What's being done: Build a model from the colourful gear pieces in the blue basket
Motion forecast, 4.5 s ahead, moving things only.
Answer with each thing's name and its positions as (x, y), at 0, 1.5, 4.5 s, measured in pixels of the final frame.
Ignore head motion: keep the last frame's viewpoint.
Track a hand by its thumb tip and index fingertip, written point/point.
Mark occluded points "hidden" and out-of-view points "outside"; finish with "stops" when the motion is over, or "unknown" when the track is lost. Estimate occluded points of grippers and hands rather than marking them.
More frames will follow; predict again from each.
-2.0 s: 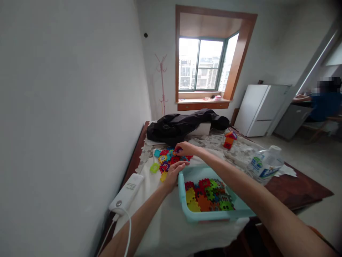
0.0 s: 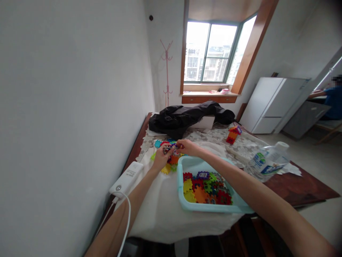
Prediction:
grey gear piece: (167, 148) (198, 172) hidden
left hand: (175, 147)/(172, 146) (169, 150)/(172, 148) (179, 158)/(181, 151)
right hand: (176, 152)/(177, 150) (186, 135)/(183, 144) (181, 155)/(177, 151)

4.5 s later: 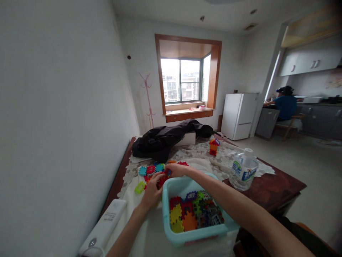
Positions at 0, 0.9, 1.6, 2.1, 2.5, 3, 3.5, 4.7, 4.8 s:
red gear piece: (161, 181) (163, 180) (151, 172) (155, 173) hidden hidden hidden hidden hidden
bunch of blue, purple and red gear pieces: hidden hidden (163, 165) (162, 171) (168, 167) (207, 213) stops
left hand: (167, 185)/(168, 176) (166, 184)/(171, 179) (154, 173)/(151, 167) (163, 176)/(160, 164) (157, 173)/(155, 164) (163, 178)/(168, 173) (172, 189)/(172, 192) (172, 187)/(177, 187) (172, 188)/(177, 188)
right hand: (169, 180)/(164, 176) (177, 182)/(174, 179) (162, 168)/(164, 162) (161, 174)/(161, 171) (168, 164)/(164, 162) (177, 171)/(174, 165) unknown

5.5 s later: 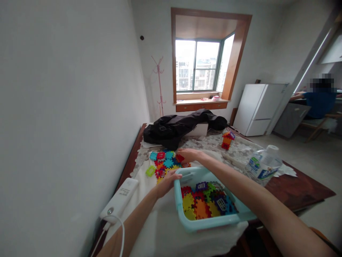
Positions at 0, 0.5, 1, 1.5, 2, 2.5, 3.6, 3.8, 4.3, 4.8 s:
bunch of red, orange and blue gear pieces: (181, 158) (182, 159) (180, 147) (181, 152) (179, 154) (182, 158) (178, 161) (179, 161) (182, 149) (202, 202)
right hand: (182, 163)/(177, 158) (187, 172)/(183, 165) (179, 149)/(181, 144) (180, 156)/(181, 153) (180, 157)/(174, 152) (184, 162)/(180, 159) (182, 167)/(173, 161) (183, 167)/(174, 161) (182, 156)/(179, 150) (169, 157)/(169, 155)

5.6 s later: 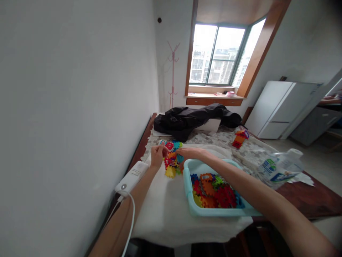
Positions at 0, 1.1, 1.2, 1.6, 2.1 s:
bunch of yellow and turquoise gear pieces: (179, 158) (187, 145) (185, 142) (206, 176) (206, 176)
right hand: (180, 166)/(175, 157) (184, 147)/(183, 141) (184, 143)/(183, 137) (205, 152)/(198, 154) (201, 127)/(197, 125)

